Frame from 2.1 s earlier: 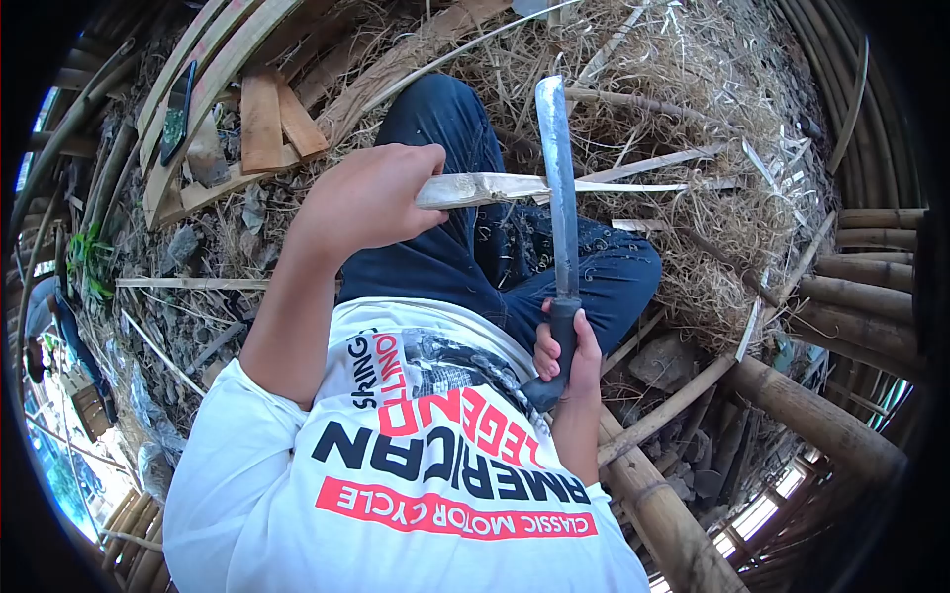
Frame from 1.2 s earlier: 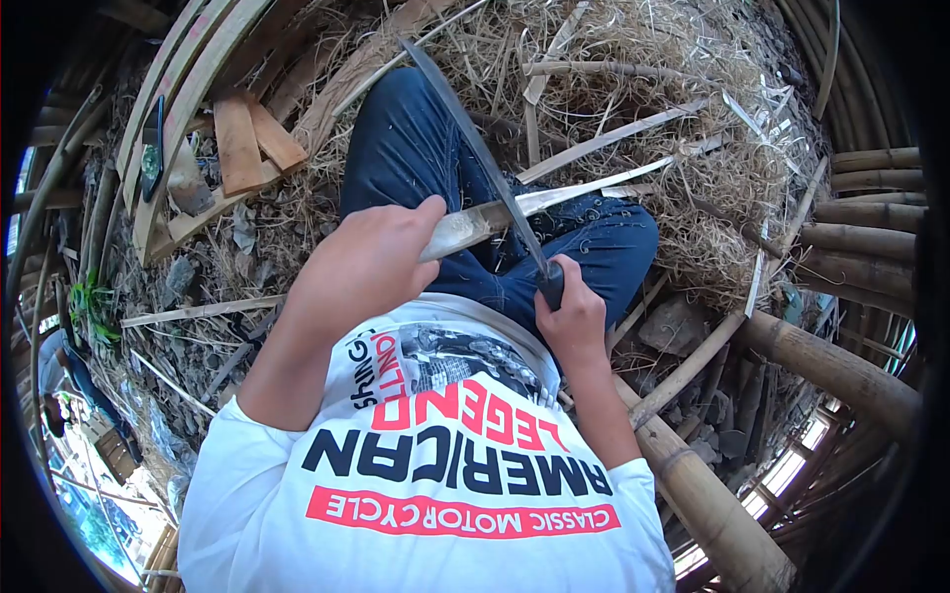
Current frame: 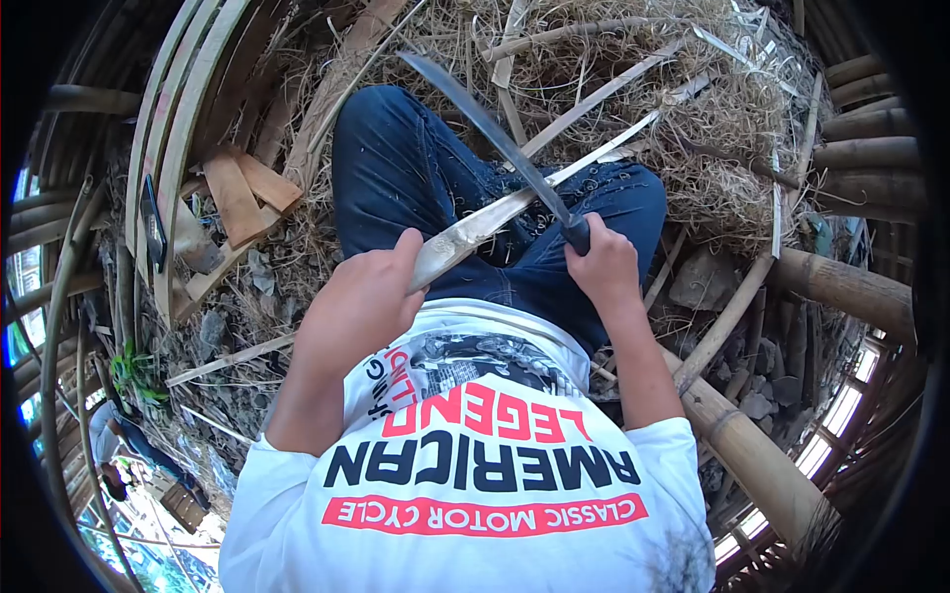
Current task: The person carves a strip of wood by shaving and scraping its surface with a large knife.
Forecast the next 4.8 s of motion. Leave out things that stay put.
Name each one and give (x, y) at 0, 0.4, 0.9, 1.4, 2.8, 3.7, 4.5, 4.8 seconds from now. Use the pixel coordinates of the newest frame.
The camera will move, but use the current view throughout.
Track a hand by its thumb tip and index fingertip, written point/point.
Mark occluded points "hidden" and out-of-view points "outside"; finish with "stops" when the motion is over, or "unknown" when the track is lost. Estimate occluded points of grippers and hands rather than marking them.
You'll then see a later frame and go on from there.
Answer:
large knife with black handle: (508, 150) (505, 155) (500, 161) (519, 168) (600, 146) (620, 132) (639, 121) (580, 138)
tapered strip of wood: (512, 205) (519, 201) (508, 210) (509, 211) (502, 212) (510, 193) (490, 190) (503, 190)
left hand: (420, 291)/(410, 257) (421, 292)/(412, 259) (415, 292)/(407, 260) (415, 296)/(409, 261) (404, 300)/(401, 260) (388, 301)/(382, 258) (331, 317)/(326, 269) (389, 311)/(358, 274)
right hand: (568, 241)/(583, 227) (574, 237)/(587, 229) (575, 239)/(587, 229) (592, 249)/(605, 239) (644, 233)/(658, 226) (655, 209)/(668, 200) (652, 200)/(668, 195) (592, 221)/(616, 230)

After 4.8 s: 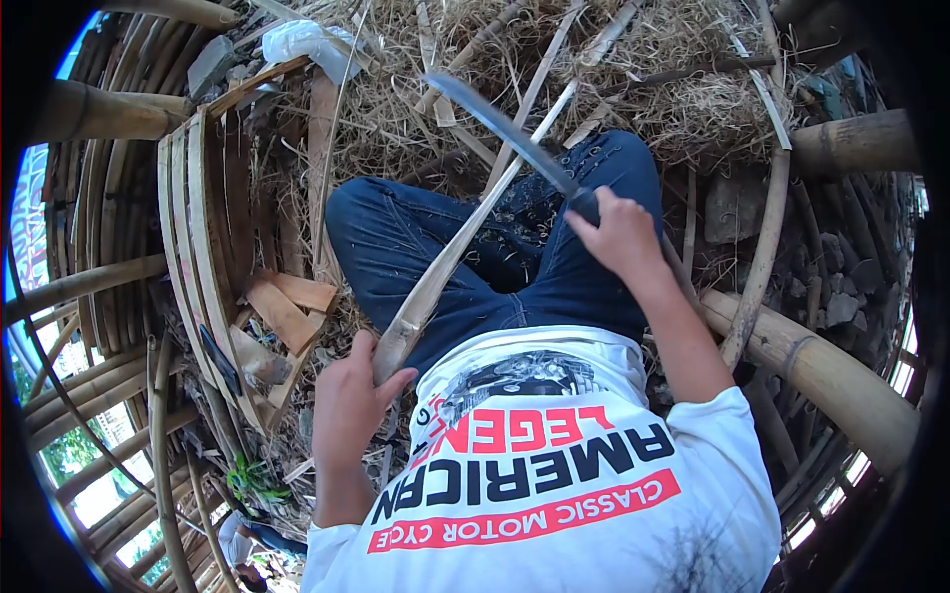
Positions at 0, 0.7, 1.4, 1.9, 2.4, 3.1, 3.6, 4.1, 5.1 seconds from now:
large knife with black handle: (522, 144) (390, 258) (491, 154) (543, 110) (407, 240) (425, 227) (479, 166) (448, 208) (450, 206)
tapered strip of wood: (465, 234) (445, 231) (449, 240) (444, 244) (454, 230) (444, 233) (440, 240) (439, 242) (435, 254)
left hand: (409, 374)/(374, 354) (383, 359)/(377, 338) (392, 369)/(386, 347) (390, 375)/(379, 349) (404, 341)/(398, 314) stops
right hand: (571, 215)/(601, 212) (466, 314)/(505, 292) (547, 211)/(586, 207) (581, 172)/(612, 180) (484, 288)/(524, 276) (505, 278)/(545, 268) (529, 238)/(563, 243) (512, 263)/(551, 263) (509, 264)/(547, 259)

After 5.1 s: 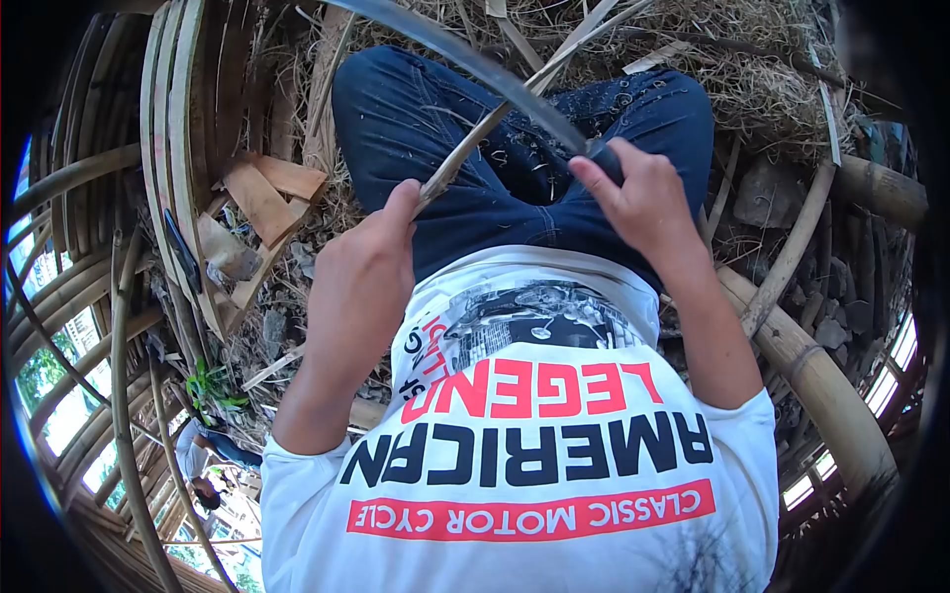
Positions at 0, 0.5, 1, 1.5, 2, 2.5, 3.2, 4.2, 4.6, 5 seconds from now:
large knife with black handle: (505, 83) (506, 83) (518, 90) (548, 87) (535, 84) (551, 70) (504, 78) (541, 61) (509, 71) (546, 54)
tapered strip of wood: (482, 129) (480, 124) (480, 125) (475, 134) (460, 143) (469, 143) (483, 125) (472, 124) (451, 124) (468, 131)
left hand: (410, 227)/(411, 189) (411, 219)/(412, 184) (410, 218)/(412, 182) (407, 222)/(411, 187) (398, 229)/(411, 195) (415, 229)/(420, 193) (424, 224)/(426, 187) (407, 216)/(424, 170) (380, 199)/(408, 136) (402, 205)/(420, 150)
right hand: (568, 165)/(603, 174) (572, 160)/(602, 172) (565, 162)/(599, 178) (573, 150)/(607, 168) (560, 152)/(598, 163) (576, 141)/(611, 147) (557, 159)/(593, 170) (564, 126)/(601, 144) (560, 135)/(601, 152) (562, 124)/(594, 140)

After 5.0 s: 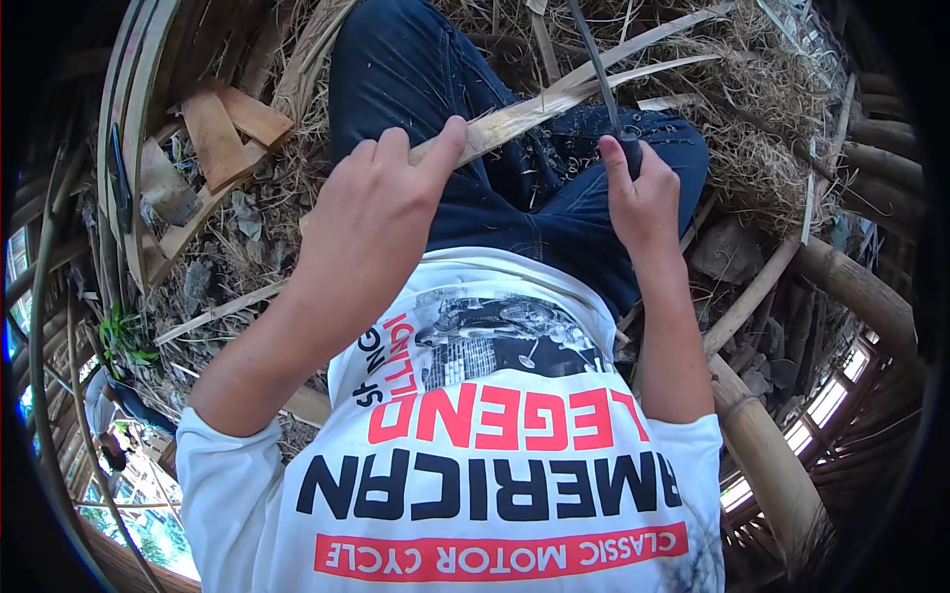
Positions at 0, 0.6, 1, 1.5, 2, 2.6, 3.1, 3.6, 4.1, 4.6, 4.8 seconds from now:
large knife with black handle: (600, 70) (613, 70) (589, 85) (587, 83) (604, 81) (597, 90) (616, 84) (626, 89) (620, 88) (577, 87) (598, 71)
tapered strip of wood: (512, 120) (527, 118) (534, 110) (525, 116) (538, 113) (542, 113) (548, 122) (553, 127) stops
left hand: (407, 180)/(449, 123) (417, 189)/(461, 128) (416, 181)/(459, 121) (443, 168)/(464, 135) (470, 163)/(486, 138) (463, 175)/(481, 149) (465, 193)/(483, 158) (463, 208)/(481, 173) (468, 225)/(485, 182) (452, 234)/(471, 190) (451, 234)/(469, 187)
right hand: (594, 144)/(610, 167) (615, 140)/(632, 164) (613, 156)/(629, 174) (595, 140)/(611, 168) (603, 144)/(615, 171) (609, 148)/(626, 171) (623, 142)/(643, 167) (632, 153)/(652, 177) (639, 155)/(667, 175) (631, 163)/(660, 178) (628, 156)/(659, 169)

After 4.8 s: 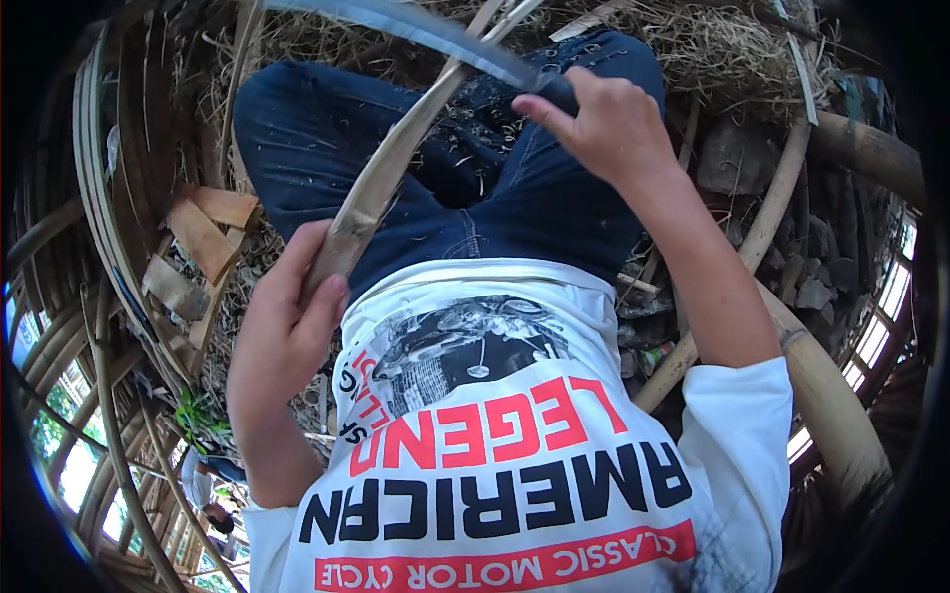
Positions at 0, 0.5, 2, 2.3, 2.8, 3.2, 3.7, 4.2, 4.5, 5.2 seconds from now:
large knife with black handle: (442, 39) (495, 14) (628, 59) (556, 63) (520, 43) (552, 18) (454, 57) (498, 1) outside outside
tapered strip of wood: (411, 129) (409, 139) (388, 109) (423, 92) (417, 102) (410, 106) (398, 108) (400, 93) (395, 92) (377, 76)
left hand: (339, 282)/(343, 231) (333, 295)/(336, 241) (296, 279)/(302, 266) (336, 265)/(342, 246) (309, 305)/(313, 294) (290, 323)/(292, 317) (295, 305)/(294, 301) (275, 306)/(275, 302) (266, 317)/(267, 309) (246, 301)/(246, 283)
right hand: (515, 110)/(579, 102) (525, 76)/(587, 82) (637, 152)/(662, 173) (608, 167)/(640, 177) (590, 122)/(629, 131) (609, 92)/(649, 113) (549, 116)/(600, 111) (573, 69)/(617, 90) (609, 54)/(639, 75) (595, 56)/(634, 79)

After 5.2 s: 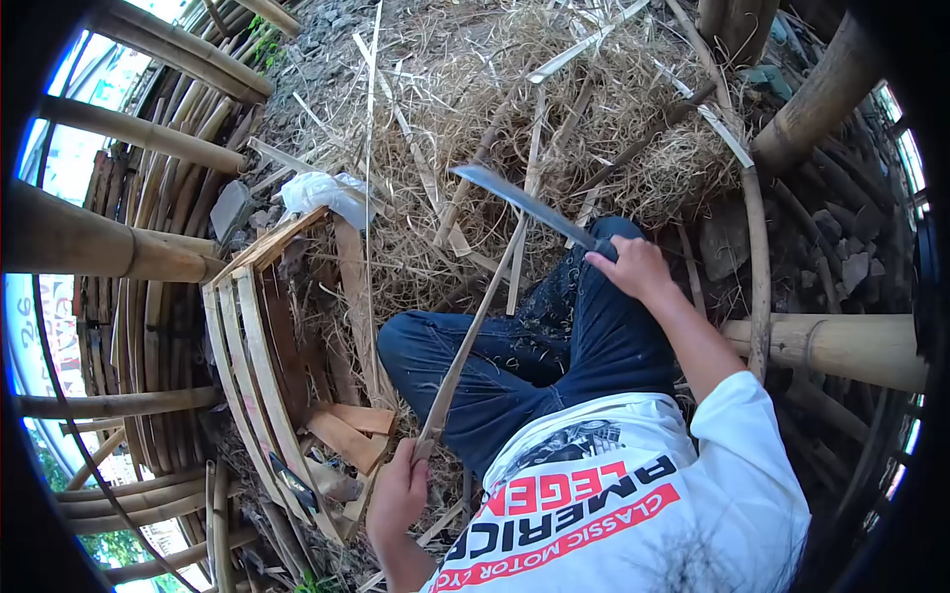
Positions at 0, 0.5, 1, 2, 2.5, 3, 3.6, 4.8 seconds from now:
large knife with black handle: (542, 212) (544, 212) (549, 205) (532, 229) (483, 277) (449, 359) (508, 270) (520, 215)
tapered strip of wood: (478, 322) (485, 317) (486, 319) (457, 337) (423, 378) (484, 353) (490, 365) (501, 357)
left hand: (425, 462)/(423, 452) (425, 470)/(426, 464) (426, 470)/(429, 462) (433, 431)/(423, 419) (407, 439)/(386, 438) (478, 425)/(445, 433) (479, 446)/(447, 452) (475, 459)/(452, 454)
right hand: (587, 259)/(618, 254) (591, 256)/(623, 255) (592, 245)/(623, 244) (571, 298)/(583, 300) (541, 348)/(559, 358) (522, 394)/(548, 374) (573, 316)/(598, 308) (568, 260)/(596, 259)

